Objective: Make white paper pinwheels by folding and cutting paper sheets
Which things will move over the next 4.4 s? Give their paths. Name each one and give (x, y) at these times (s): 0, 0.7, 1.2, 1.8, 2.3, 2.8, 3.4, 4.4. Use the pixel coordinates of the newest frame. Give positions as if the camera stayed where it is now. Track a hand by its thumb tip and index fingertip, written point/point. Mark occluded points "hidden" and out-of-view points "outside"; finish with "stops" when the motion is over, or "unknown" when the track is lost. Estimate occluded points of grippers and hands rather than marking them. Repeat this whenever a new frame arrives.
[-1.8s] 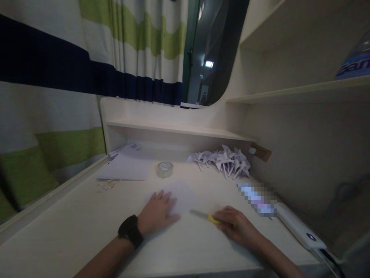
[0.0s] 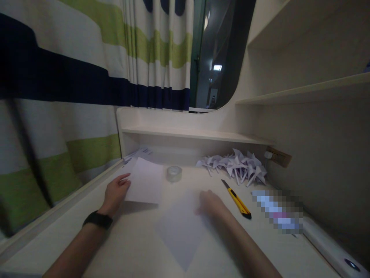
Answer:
white paper sheet: (185, 228) (186, 229) (197, 223) (195, 202) (199, 203) (197, 200) (191, 202) (197, 223)
right hand: (197, 214)/(201, 199) (201, 204)/(196, 193) (199, 195)/(198, 183) (202, 192)/(200, 193) (205, 194)/(199, 190) (204, 198)/(197, 190) (200, 197)/(192, 187) (197, 186)/(199, 189)

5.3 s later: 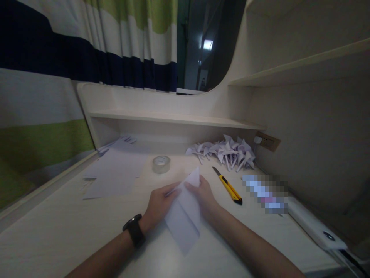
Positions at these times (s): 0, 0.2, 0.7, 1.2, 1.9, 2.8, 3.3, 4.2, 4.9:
white paper sheet: (185, 212) (185, 213) (183, 210) (186, 210) (182, 192) stops
left hand: (179, 190)/(181, 182) (179, 190)/(182, 182) (179, 189)/(181, 182) (179, 189)/(181, 182) (174, 177)/(175, 170) (170, 181)/(173, 171) (169, 181)/(173, 172) (169, 182)/(174, 173) (169, 183)/(174, 175)
right hand: (185, 184)/(190, 177) (185, 184)/(190, 177) (189, 177)/(190, 177) (191, 178)/(190, 178) (179, 160)/(182, 161) (179, 154)/(179, 154) (179, 153)/(181, 154) stops

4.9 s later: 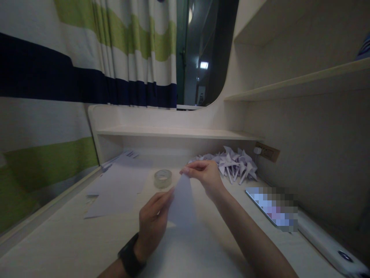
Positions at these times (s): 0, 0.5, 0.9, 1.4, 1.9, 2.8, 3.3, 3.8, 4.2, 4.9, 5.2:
left hand: (170, 199)/(175, 190) (172, 201)/(177, 192) (171, 200)/(176, 191) (173, 200)/(177, 191) (173, 198)/(176, 190) (171, 195)/(173, 188) (172, 195)/(173, 188) (188, 163)/(187, 168) (185, 159)/(184, 166) (184, 160)/(183, 166) (181, 161)/(185, 165)
right hand: (182, 169)/(183, 170) (184, 167)/(186, 170) (189, 160)/(186, 167) (186, 165)/(185, 170) (180, 172)/(184, 177) (177, 178)/(186, 185) (178, 176)/(183, 179) (178, 176)/(187, 181) (179, 172)/(184, 179) (178, 170)/(181, 176) (180, 170)/(180, 176)

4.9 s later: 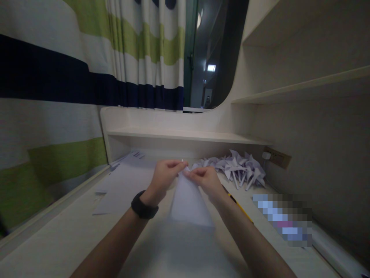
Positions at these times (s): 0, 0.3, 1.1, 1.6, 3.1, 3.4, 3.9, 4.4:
white paper sheet: (189, 204) (189, 207) (197, 220) (196, 226) (187, 212) (181, 215) (174, 225) (180, 235)
left hand: (189, 163)/(188, 169) (186, 164)/(190, 168) (178, 177)/(174, 184) (172, 191)/(173, 196) (172, 175)/(172, 184) (171, 181)/(171, 187) (167, 185)/(166, 192) (173, 192)/(172, 199)
right hand: (183, 173)/(185, 179) (185, 172)/(185, 178) (180, 186)/(185, 196) (177, 197)/(180, 206) (176, 183)/(183, 193) (172, 185)/(179, 196) (170, 191)/(176, 201) (176, 202)/(182, 212)

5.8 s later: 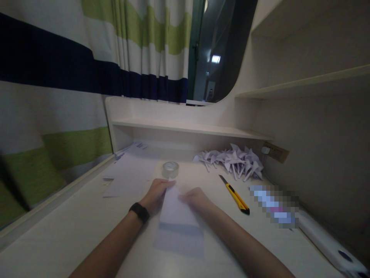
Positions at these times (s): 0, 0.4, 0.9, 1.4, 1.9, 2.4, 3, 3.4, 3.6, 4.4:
white paper sheet: (178, 220) (177, 220) (175, 215) (177, 215) (180, 211) (189, 218) (195, 236) (196, 238) (194, 238) (200, 229)
left hand: (178, 183)/(173, 190) (177, 182)/(173, 189) (174, 179)/(170, 187) (171, 176)/(165, 184) (169, 174)/(166, 182) (177, 179)/(175, 189) (184, 208)/(179, 213) (182, 208)/(178, 214) (181, 208)/(176, 213) (182, 202)/(177, 207)
right hand: (179, 198)/(184, 205) (179, 200)/(185, 205) (180, 202)/(185, 206) (189, 206)/(198, 213) (206, 215)/(211, 224) (187, 194)/(188, 197) (187, 213)/(187, 212) (192, 215)/(194, 216) (196, 215)/(198, 216) (195, 207)/(194, 207)

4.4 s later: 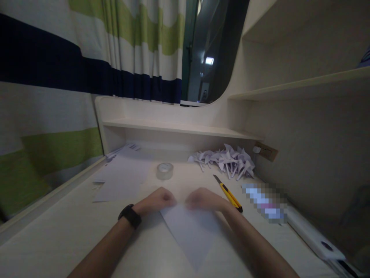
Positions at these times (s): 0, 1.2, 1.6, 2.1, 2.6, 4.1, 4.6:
white paper sheet: (194, 229) (206, 224) (199, 235) (189, 238) (183, 175) hidden (192, 234)
left hand: (177, 203)/(172, 209) (169, 195)/(166, 202) (181, 215)/(179, 219) (171, 213)/(169, 216) (169, 180)/(170, 184) unknown
right hand: (190, 208)/(188, 207) (199, 206)/(199, 209) (192, 214)/(190, 217) (207, 215)/(205, 216) (206, 173)/(201, 176) (201, 183)/(201, 175) (191, 209)/(189, 214)

